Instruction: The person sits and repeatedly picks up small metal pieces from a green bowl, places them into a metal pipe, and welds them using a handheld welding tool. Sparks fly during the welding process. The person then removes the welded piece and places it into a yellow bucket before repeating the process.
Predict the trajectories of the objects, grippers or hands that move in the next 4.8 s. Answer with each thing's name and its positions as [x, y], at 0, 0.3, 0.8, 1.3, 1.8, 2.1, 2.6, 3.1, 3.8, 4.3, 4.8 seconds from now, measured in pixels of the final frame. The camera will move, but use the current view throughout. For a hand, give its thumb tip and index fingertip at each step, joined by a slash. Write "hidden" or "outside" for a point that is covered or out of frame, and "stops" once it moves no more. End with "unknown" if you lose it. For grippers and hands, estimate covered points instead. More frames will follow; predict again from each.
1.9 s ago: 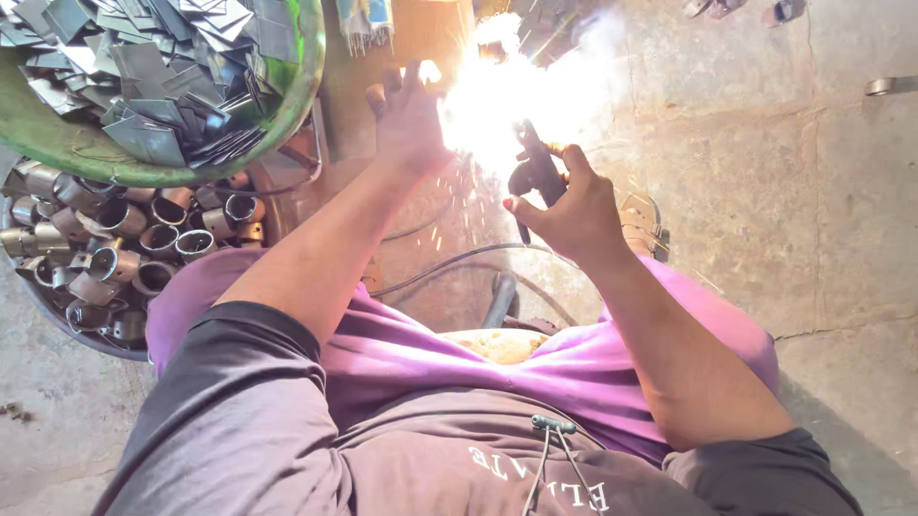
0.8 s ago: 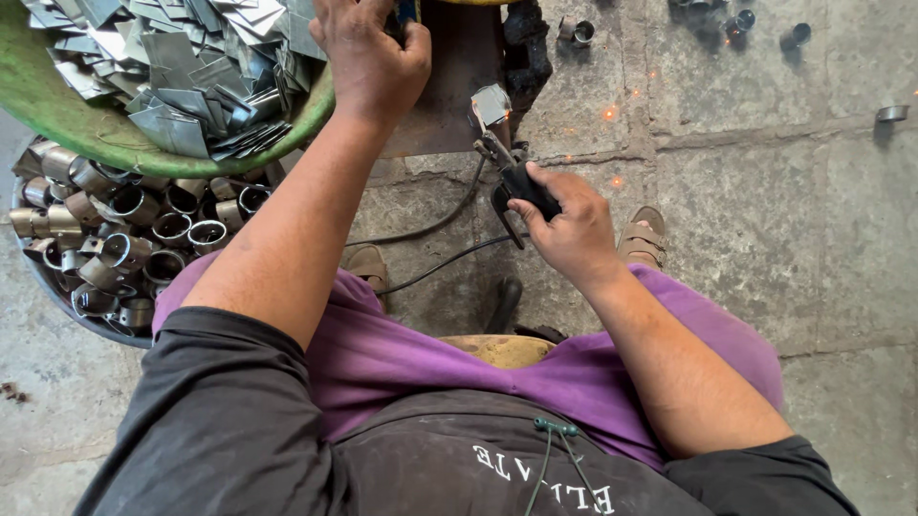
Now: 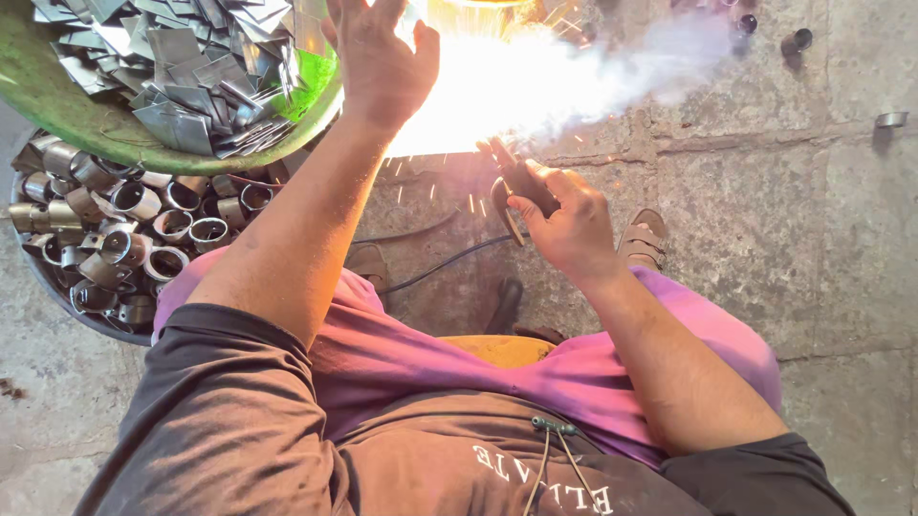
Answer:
black welding electrode holder: [522, 182] [580, 139] [681, 138] [746, 130] [761, 116] [758, 114] [719, 111] [690, 114] [674, 122] [662, 123] [597, 151]
short metal pipe with welded square plate: [496, 109] [496, 109] [496, 116] [553, 122] [715, 153] [823, 174] stops
short metal pipe: hidden hidden hidden hidden hidden outside [494, 96] [486, 109] [478, 108] stops
small square metal plate: hidden hidden hidden hidden hidden hidden hidden hidden hidden [306, 6] [473, 105]
left hand: [421, 29]/outside [437, 45]/[432, 7] [479, 118]/[518, 61] [543, 137]/[571, 90] outside outside [469, 125]/[482, 117] [473, 136]/[483, 127] [291, 45]/[312, 17] [310, 33]/outside [468, 129]/[454, 94]
right hand: [511, 200]/[530, 165] [585, 156]/[598, 130] [729, 124]/[677, 133] [803, 117]/[746, 115] [816, 109]/[761, 109] [812, 104]/[754, 107] [766, 98]/[716, 107] [731, 94]/[687, 111] [684, 104]/[676, 117] [671, 108]/[662, 114] [559, 172]/[599, 140]

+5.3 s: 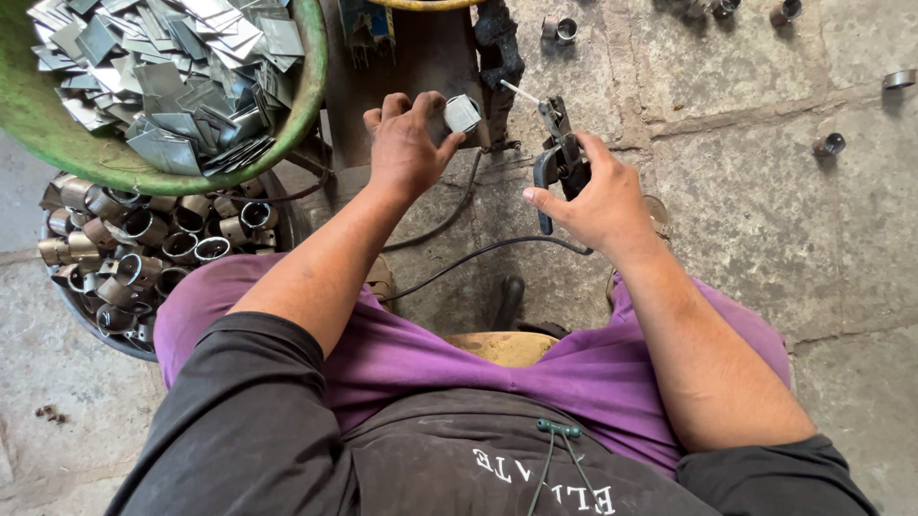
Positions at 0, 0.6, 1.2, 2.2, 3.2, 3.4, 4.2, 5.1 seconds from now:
black welding electrode holder: [568, 161] [556, 168] [539, 173] [536, 176] [535, 176] [536, 174] [534, 171] [540, 179]
left hand: [461, 141]/[440, 102] [463, 138]/[445, 89] [465, 133]/[454, 119] [467, 144]/[450, 124] stops
right hand: [530, 195]/[573, 136] [517, 205]/[561, 141] [506, 213]/[544, 147] [505, 215]/[541, 153] [505, 215]/[540, 156] [506, 216]/[539, 157] [502, 214]/[546, 148] [512, 201]/[527, 184]

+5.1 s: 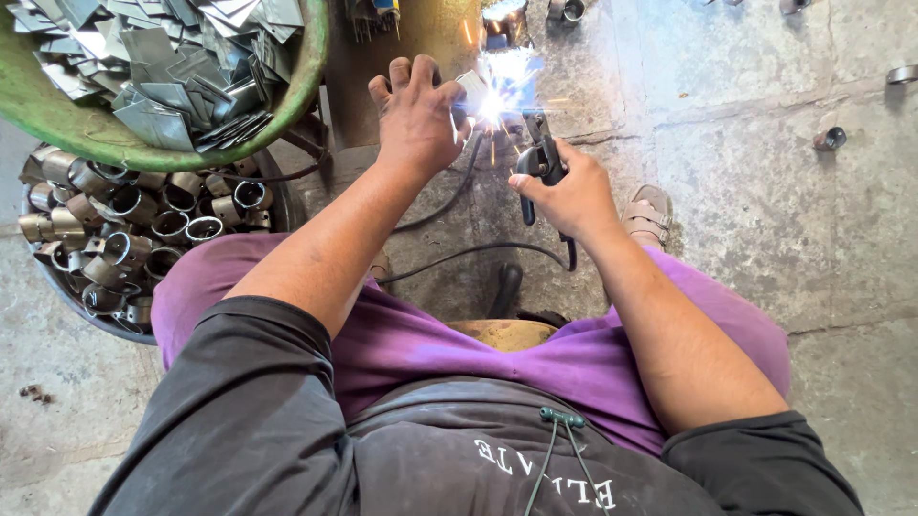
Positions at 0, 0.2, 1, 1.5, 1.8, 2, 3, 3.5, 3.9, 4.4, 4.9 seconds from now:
black welding electrode holder: [546, 161] [548, 160] [545, 156] [543, 156] [550, 158] [551, 160] [507, 175] [507, 175] [544, 140] [690, 88] [733, 82]
short metal pipe: [474, 96] [474, 96] [474, 96] [474, 96] [474, 96] [474, 96] [474, 96] [477, 92] [480, 89] [483, 86] [503, 121]
small square metal plate: [472, 89] [472, 87] [475, 91] [474, 92] [476, 92] [477, 91] [481, 91] [482, 87] [482, 84] [483, 80] [502, 123]
left hand: [468, 126]/[457, 105] [466, 124]/[460, 104] [469, 128]/[459, 103] [469, 127]/[458, 102] [453, 127]/[461, 96] [447, 134]/[440, 106] unknown
right hand: [517, 182]/[533, 165] [518, 182]/[534, 161] [513, 196]/[540, 144] [512, 196]/[540, 148] [517, 191]/[535, 163] [519, 190]/[537, 147] [510, 198]/[515, 156] [508, 196]/[514, 155] [539, 160]/[554, 122] [740, 81]/[684, 87] [785, 76]/[726, 71]

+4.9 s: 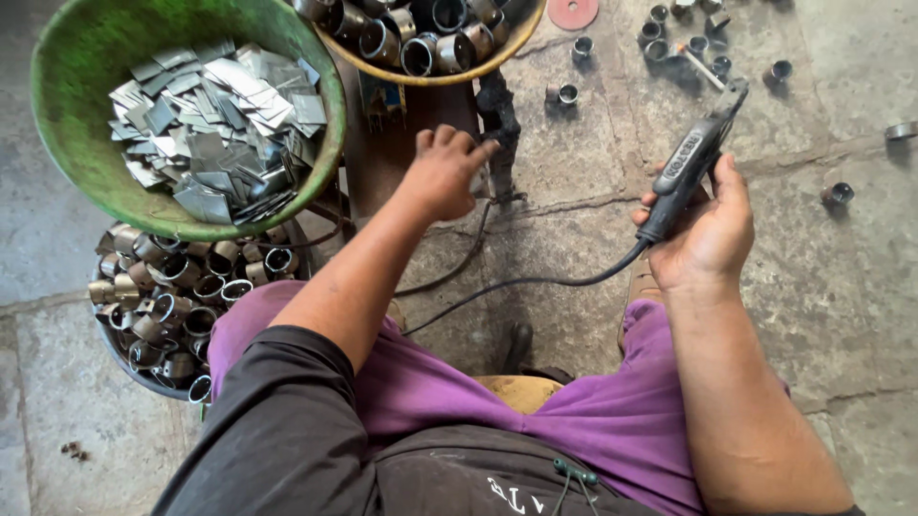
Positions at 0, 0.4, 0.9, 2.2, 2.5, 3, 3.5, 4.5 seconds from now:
black welding electrode holder: [691, 165] [699, 165] [700, 158] [635, 167] [628, 167] [634, 174] [622, 179] [569, 194]
short metal pipe: [492, 203] [506, 228] hidden hidden hidden hidden hidden hidden
small square metal plate: [491, 204] [506, 234] hidden hidden hidden hidden hidden hidden
left hand: [463, 194]/[495, 142] [505, 234]/[530, 191] outside [450, 190]/[443, 164] [450, 204]/[460, 178] [330, 115]/[315, 81] [300, 128]/[310, 103] [456, 204]/[444, 173]
right hand: [735, 160]/[685, 156] [746, 157]/[695, 151] [744, 150]/[690, 149] [662, 158]/[640, 157] [653, 161]/[635, 147] [657, 162]/[640, 157] [641, 169]/[633, 158] [527, 226]/[571, 180]

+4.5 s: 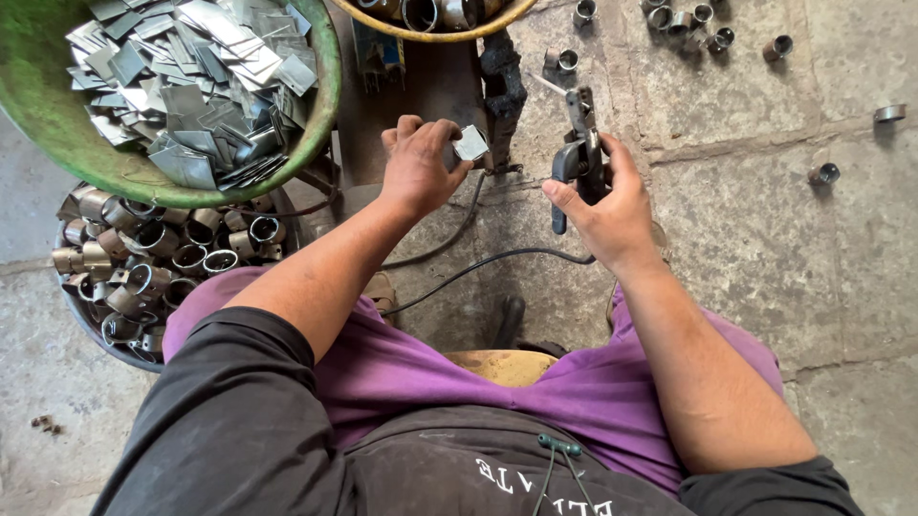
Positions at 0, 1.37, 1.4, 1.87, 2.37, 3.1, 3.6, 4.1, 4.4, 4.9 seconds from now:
black welding electrode holder: [588, 155] [541, 195] [542, 195] [543, 196] [554, 173] [503, 212] [502, 211] [571, 158] [639, 146] [651, 141]
left hand: [468, 168]/[456, 135] [472, 169]/[462, 151] [471, 170]/[462, 151] [470, 175]/[467, 152] [453, 148]/[460, 125] [403, 77]/[400, 52] unknown
right hand: [546, 186]/[589, 141] [515, 238]/[547, 183] [515, 238]/[547, 183] [513, 240]/[545, 184] [547, 195]/[564, 148] [501, 234]/[507, 191] [502, 234]/[511, 196] [557, 182]/[577, 151] [637, 146]/[653, 120] [649, 145]/[666, 116]

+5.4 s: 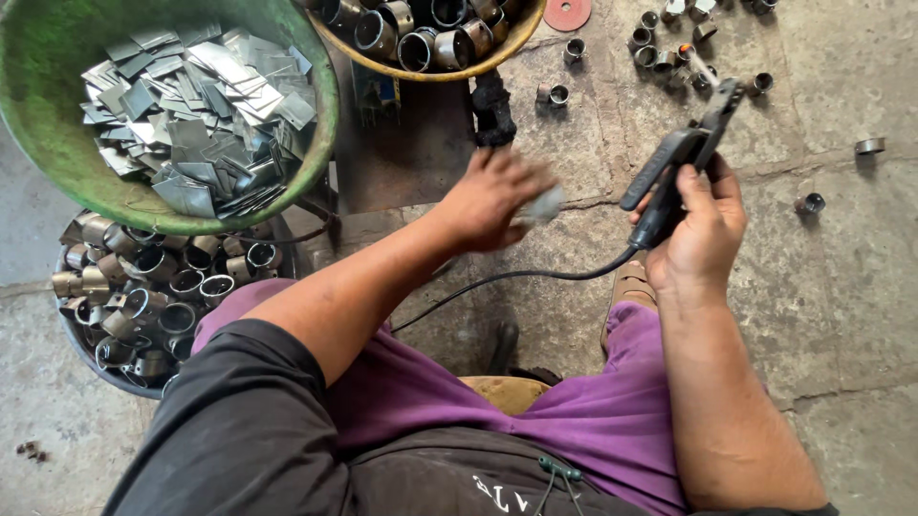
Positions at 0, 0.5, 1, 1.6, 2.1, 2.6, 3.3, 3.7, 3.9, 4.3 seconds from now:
black welding electrode holder: [684, 169] [712, 164] [703, 161] [687, 164] [653, 171] [645, 178] [593, 190] [573, 197] [564, 201] [543, 217]
short metal pipe: [539, 209] [714, 109] stops
small square metal plate: [545, 205] [712, 110] stops
short metal pipe: hidden hidden outside [485, 149] [462, 185] stops
left hand: [524, 227]/[550, 175] [523, 23]/[514, 12] [498, 41]/[496, 14] [470, 139]/[468, 124] [445, 155]/[435, 135] [307, 121]/[305, 109] [458, 192]/[450, 164] [460, 201]/[452, 163] [462, 199]/[459, 179] [462, 200]/[460, 185]
right hand: [690, 167]/[695, 144] [723, 162]/[722, 141] [715, 159]/[710, 139] [692, 162]/[688, 143] [663, 167]/[663, 150] [652, 170]/[651, 151] [596, 180]/[599, 164] [559, 204]/[575, 179] [544, 216]/[573, 182] [510, 260]/[554, 194]

